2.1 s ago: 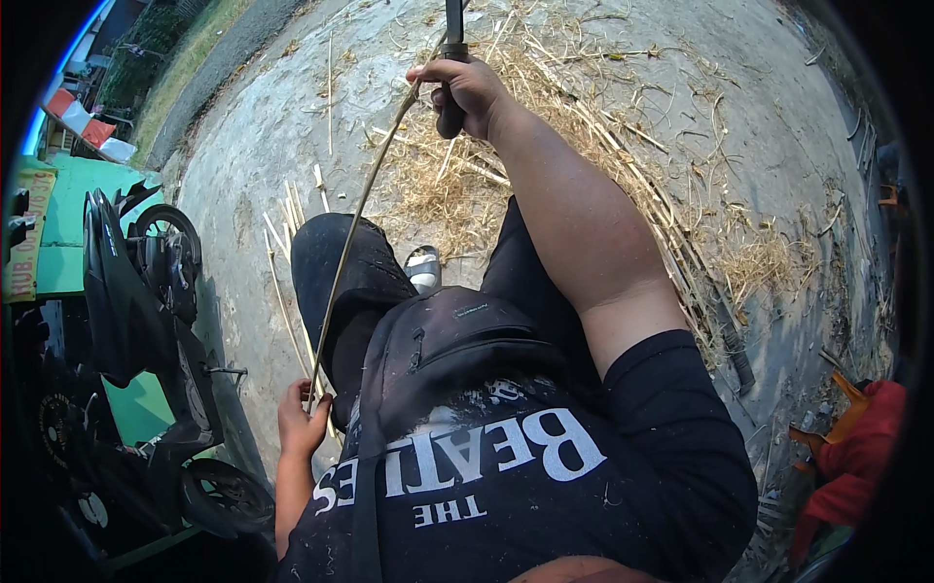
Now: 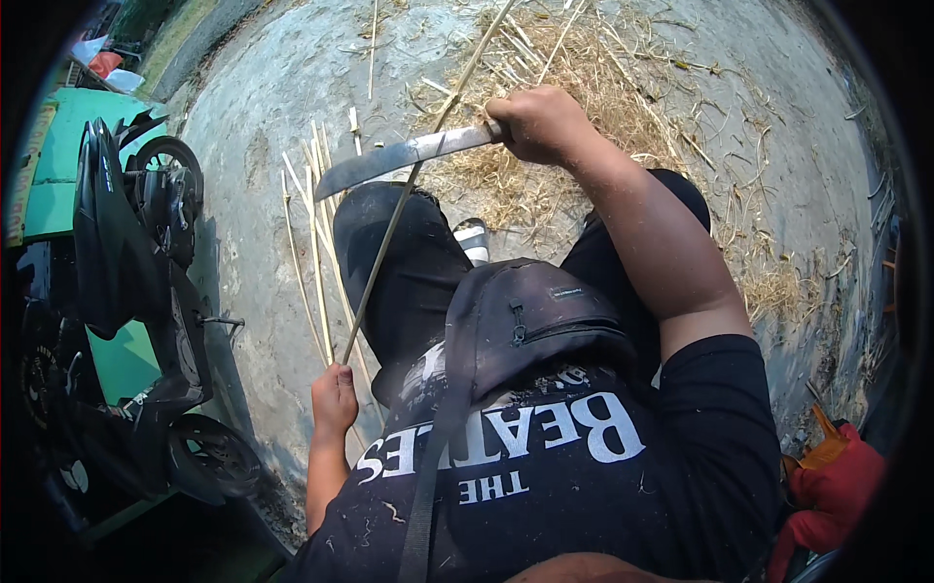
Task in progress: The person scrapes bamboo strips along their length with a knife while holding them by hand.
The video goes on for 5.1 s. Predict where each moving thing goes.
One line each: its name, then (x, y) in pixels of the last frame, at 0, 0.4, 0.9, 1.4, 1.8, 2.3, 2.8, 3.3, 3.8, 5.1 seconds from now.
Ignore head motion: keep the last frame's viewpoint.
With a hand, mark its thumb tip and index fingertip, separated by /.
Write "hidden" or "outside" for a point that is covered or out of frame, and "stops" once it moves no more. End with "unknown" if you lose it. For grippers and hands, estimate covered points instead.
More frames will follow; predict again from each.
long curved knife: (426, 149) (418, 167) (430, 139) (443, 91) (422, 87) (432, 128) (424, 133) (467, 49) (426, 112) (440, 121)
long thin bamboo strip: (407, 188) (399, 191) (425, 186) (423, 184) (380, 179) (413, 189) (415, 195) (417, 186) (422, 190) (420, 179)
left hand: (348, 359)/(345, 378) (339, 370)/(338, 388) (345, 366)/(340, 385) (330, 383)/(327, 402) (323, 386)/(323, 406) (335, 374)/(332, 393) (338, 369)/(332, 387) (342, 368)/(337, 384) (344, 373)/(334, 385) (338, 368)/(334, 381)
right hand: (500, 128)/(503, 123) (495, 125)/(500, 121) (510, 116)/(511, 111) (529, 96)/(533, 93) (509, 101)/(516, 97) (524, 122)/(512, 117) (505, 133)/(503, 129) (535, 96)/(532, 90) (523, 121)/(518, 114) (514, 123)/(519, 118)

